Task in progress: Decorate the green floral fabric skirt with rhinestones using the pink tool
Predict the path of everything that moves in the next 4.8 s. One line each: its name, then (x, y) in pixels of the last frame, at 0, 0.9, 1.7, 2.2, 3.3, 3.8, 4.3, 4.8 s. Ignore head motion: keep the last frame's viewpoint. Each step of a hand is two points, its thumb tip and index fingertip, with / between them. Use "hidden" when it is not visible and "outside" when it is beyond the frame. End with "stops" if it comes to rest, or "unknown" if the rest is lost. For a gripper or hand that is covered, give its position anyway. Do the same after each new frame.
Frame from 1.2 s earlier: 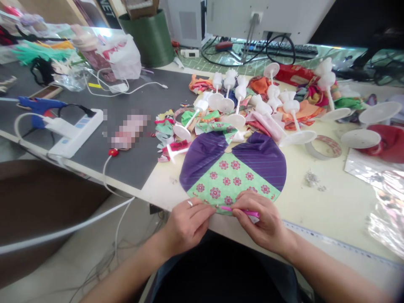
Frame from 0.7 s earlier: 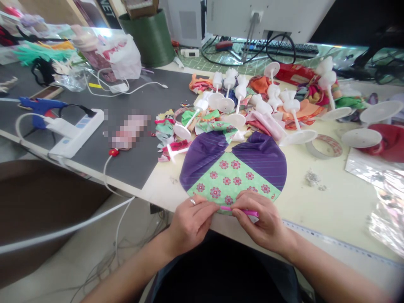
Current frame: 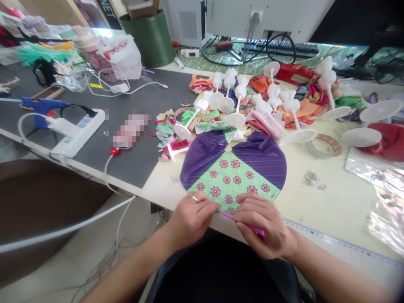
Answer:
pink rhinestone pen tool: (242, 222) (265, 217) (268, 216) (268, 191) (249, 188) stops
left hand: (211, 210)/(224, 207) (214, 195)/(219, 196) (229, 188)/(231, 187) (238, 179)/(237, 179) (244, 191)/(236, 182) (249, 193)/(235, 178) (242, 195)/(232, 174) (243, 195)/(232, 171)
right hand: (239, 223)/(234, 226) (259, 215)/(254, 216) (266, 214)/(260, 217) (263, 195)/(257, 188) (247, 196)/(241, 193) (246, 197)/(242, 196) (246, 198)/(243, 198) (246, 197)/(244, 200)

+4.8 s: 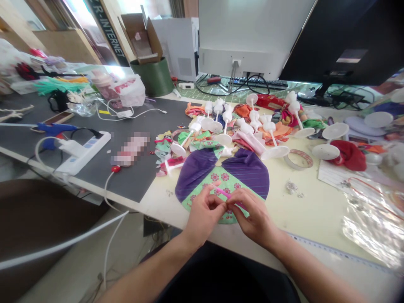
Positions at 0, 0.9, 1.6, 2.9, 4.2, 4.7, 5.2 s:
pink rhinestone pen tool: (232, 198) (236, 198) (238, 195) (237, 192) (238, 191) (240, 190) (241, 187)
left hand: (230, 203)/(221, 183) (232, 203)/(223, 187) (230, 199)/(227, 197) (231, 200)/(227, 204) (229, 198)/(232, 200) (228, 197)/(230, 201) (224, 194)/(225, 198)
right hand: (232, 205)/(230, 207) (233, 201)/(239, 202) (234, 196)/(241, 197) (237, 197)/(238, 190) (237, 197)/(236, 189) (238, 196)/(238, 189) (240, 194)/(237, 180)

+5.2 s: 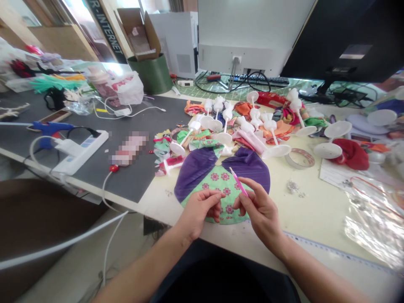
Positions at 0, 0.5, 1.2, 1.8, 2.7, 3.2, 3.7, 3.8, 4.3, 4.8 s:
pink rhinestone pen tool: (242, 188) (250, 200) (246, 202) (247, 203) (252, 194) (253, 196) (248, 197) stops
left hand: (225, 195)/(226, 198) (223, 194)/(224, 195) (223, 194)/(223, 195) (223, 195)/(223, 197) (233, 241)/(242, 242) (231, 245)/(242, 244) (228, 243)/(239, 240) stops
right hand: (241, 195)/(237, 180) (242, 202)/(235, 192) (241, 205)/(237, 202) (241, 204)/(238, 201) (246, 192)/(248, 198) (246, 192)/(247, 199) (243, 194)/(244, 200) stops

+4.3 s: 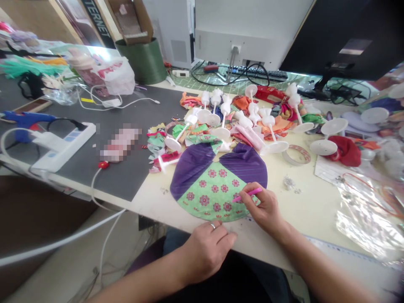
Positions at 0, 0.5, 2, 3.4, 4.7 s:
pink rhinestone pen tool: (247, 194) (246, 196) (237, 211) (243, 213) (258, 201)
left hand: (226, 241)/(237, 237) (225, 240)/(237, 236) (222, 234)/(232, 229) (222, 236)/(228, 236) (210, 196)/(214, 195)
right hand: (242, 192)/(243, 198) (241, 194)/(241, 199) (232, 212)/(234, 214) (239, 213)/(238, 216) (252, 200)/(251, 200)

